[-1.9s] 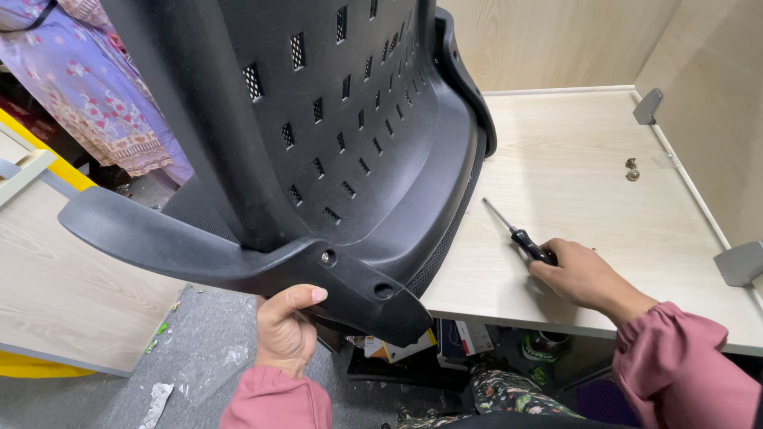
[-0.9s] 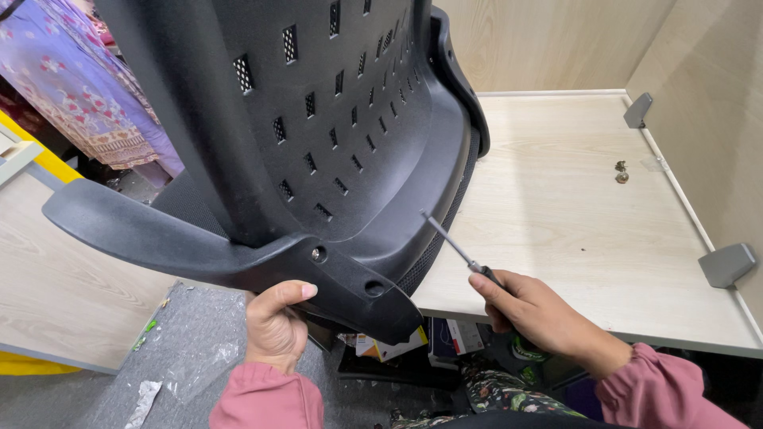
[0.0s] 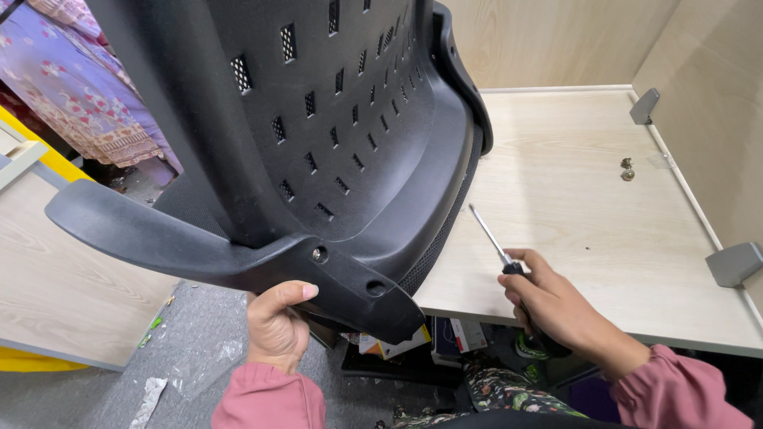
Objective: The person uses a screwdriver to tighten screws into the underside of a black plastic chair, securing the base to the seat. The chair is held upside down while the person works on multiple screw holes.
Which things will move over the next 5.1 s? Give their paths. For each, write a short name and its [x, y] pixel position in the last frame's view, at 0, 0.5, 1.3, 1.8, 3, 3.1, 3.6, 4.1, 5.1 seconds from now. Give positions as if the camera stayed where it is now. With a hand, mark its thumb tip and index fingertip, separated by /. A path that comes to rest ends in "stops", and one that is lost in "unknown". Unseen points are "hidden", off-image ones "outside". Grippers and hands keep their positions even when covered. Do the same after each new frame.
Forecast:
black-handled screwdriver: [514, 272] [428, 291] [417, 299] [416, 289] [421, 298] [423, 291] [414, 300] [416, 306] [417, 298]
left hand: [303, 290]/[297, 273] [305, 291]/[301, 275] [305, 290]/[304, 283] [307, 292]/[301, 269] [308, 293]/[298, 253] stops
right hand: [499, 275]/[501, 256] [461, 319]/[408, 266] [439, 316]/[414, 285] [454, 325]/[429, 275] [465, 350]/[443, 296] [464, 340]/[441, 288] [467, 362]/[455, 318] [459, 335]/[429, 290] [469, 359]/[457, 320]

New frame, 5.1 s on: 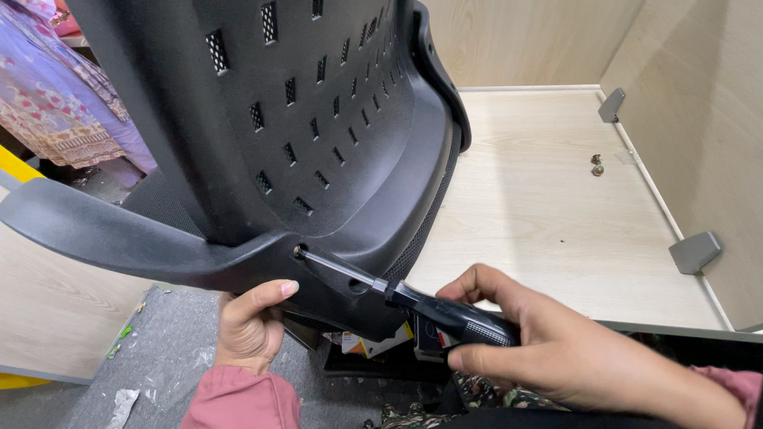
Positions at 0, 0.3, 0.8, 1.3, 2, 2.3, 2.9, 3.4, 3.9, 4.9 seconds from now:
black-handled screwdriver: [401, 296] [394, 305] [402, 298] [398, 293] [404, 288] [409, 289] [431, 291] [435, 285] [433, 282] [425, 282]
black plastic chair: [304, 155] [304, 157] [305, 159] [304, 159] [307, 169] stops
metal screw: [297, 250] [296, 253] [297, 255] [301, 255] [312, 257] [316, 262] [326, 274] [297, 260] [297, 260] hidden
left hand: [286, 290]/[277, 253] [284, 294]/[271, 250] [285, 294]/[270, 249] [288, 292]/[271, 251] [301, 295]/[271, 252] [303, 299]/[278, 265] [308, 308]/[285, 264] [287, 311]/[284, 286] [254, 302]/[274, 281] [231, 307]/[249, 278]
right hand: [453, 356]/[441, 318] [452, 323]/[420, 334] [436, 331]/[415, 289] [435, 335]/[419, 298] [424, 311]/[408, 277] [427, 312]/[411, 279] [450, 309]/[434, 273] [452, 306]/[437, 267] [450, 302]/[433, 262] [449, 300]/[435, 262]

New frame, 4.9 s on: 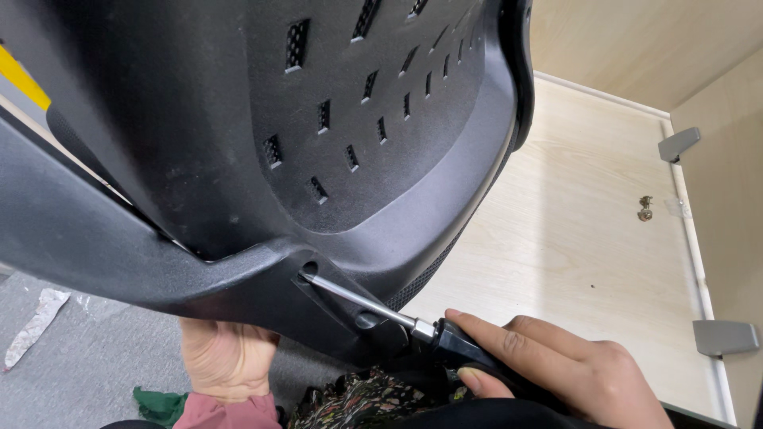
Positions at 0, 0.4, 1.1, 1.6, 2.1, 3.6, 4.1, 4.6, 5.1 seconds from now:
black-handled screwdriver: [445, 341] [471, 289] [357, 237] [354, 239] [345, 245] [360, 254] [367, 249] [364, 223] [368, 232]
left hand: [184, 289]/[218, 250] [184, 288]/[220, 246] [216, 265]/[250, 248] [206, 263]/[248, 247] [203, 259]/[238, 241] [236, 270]/[253, 249] [239, 273]/[261, 249] [247, 276]/[259, 254] [257, 281]/[268, 261]
right hand: [471, 377]/[465, 319] [438, 319]/[455, 323] [316, 279]/[295, 241] [320, 280]/[307, 247] [321, 276]/[306, 239] [339, 271]/[322, 236] [339, 266]/[326, 229] [320, 278]/[308, 243] [322, 271]/[309, 244]

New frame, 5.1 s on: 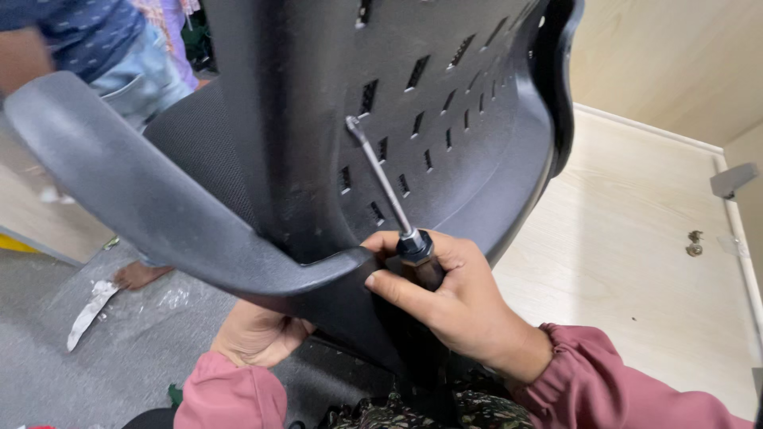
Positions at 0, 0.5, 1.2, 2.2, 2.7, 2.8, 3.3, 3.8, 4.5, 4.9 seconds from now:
black-handled screwdriver: [415, 247] [413, 243] [495, 264] [480, 278] [470, 272] [474, 269] [397, 251] [352, 250] [366, 252] [362, 266]
black plastic chair: [383, 162] [381, 159] [382, 152] [371, 152] [363, 152] [366, 154] [377, 152] stops
left hand: [301, 288]/[311, 270] [290, 285]/[304, 265] [282, 282]/[299, 265] [285, 293]/[276, 240] [300, 288]/[288, 246] [300, 291]/[287, 246] [306, 291]/[295, 237] [290, 287]/[280, 238] [211, 268]/[274, 244] [242, 267]/[282, 250]
right hand: [373, 280]/[361, 255] [376, 287]/[361, 254] [444, 281]/[475, 276] [421, 279]/[448, 287] [414, 284]/[442, 284] [420, 286]/[454, 292] [371, 286]/[371, 233] [327, 284]/[336, 236] [362, 281]/[350, 238] [371, 288]/[358, 238]

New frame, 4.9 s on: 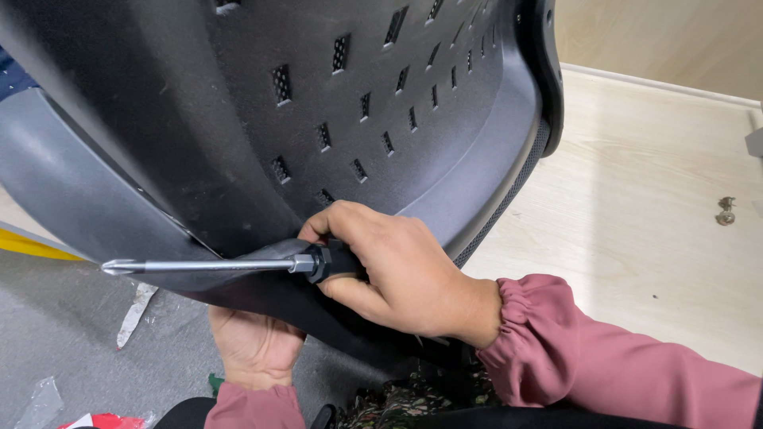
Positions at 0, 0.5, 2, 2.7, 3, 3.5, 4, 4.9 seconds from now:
black-handled screwdriver: [318, 263] [326, 270] [333, 264] [490, 274] [484, 276] [370, 246] [359, 238] [359, 243]
black plastic chair: [337, 144] [346, 152] [344, 149] [363, 158] [356, 149] [365, 156] [347, 155] [346, 155]
metal screw: [292, 268] [292, 268] [292, 268] [292, 268] [292, 268] [314, 272] hidden hidden
left hand: [223, 267]/[262, 248] [159, 275]/[214, 260] [258, 168]/[223, 162] [282, 167]/[242, 145] [261, 153]/[244, 108] [260, 158]/[196, 87] [246, 152]/[242, 129] [262, 180]/[261, 165]
right hand: [328, 285]/[313, 235] [333, 295]/[322, 247] [328, 291]/[316, 248] [439, 267]/[455, 275] [433, 280]/[442, 273] [343, 286]/[329, 254] [330, 290]/[325, 266] [321, 286]/[322, 266]

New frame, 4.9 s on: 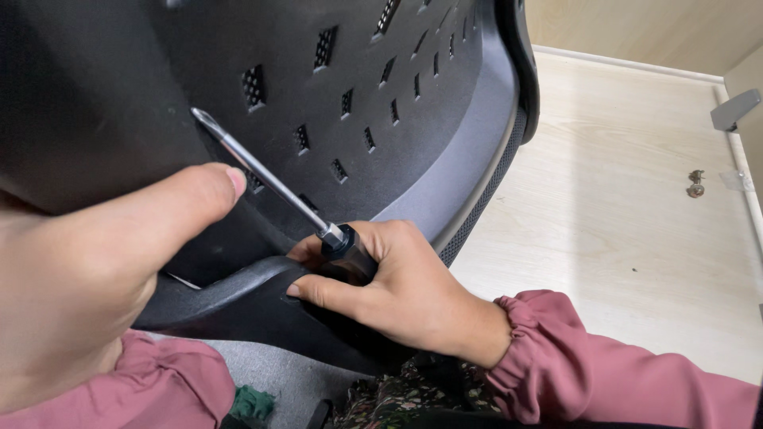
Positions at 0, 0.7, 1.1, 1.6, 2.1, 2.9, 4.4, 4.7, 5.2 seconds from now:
black-handled screwdriver: [340, 242] [337, 230] [338, 231] [341, 235] [350, 241] [135, 340] [192, 368] [384, 359] [415, 286]
black plastic chair: [321, 148] [305, 132] [302, 138] [317, 141] [321, 141] [400, 70] [332, 83] [321, 119] [322, 125]
left hand: [226, 182]/[224, 163] [189, 165]/[108, 146] unknown
right hand: [301, 292]/[302, 268] [287, 287]/[298, 259] [280, 287]/[299, 259] [284, 289]/[309, 268] [288, 290]/[300, 259] unknown

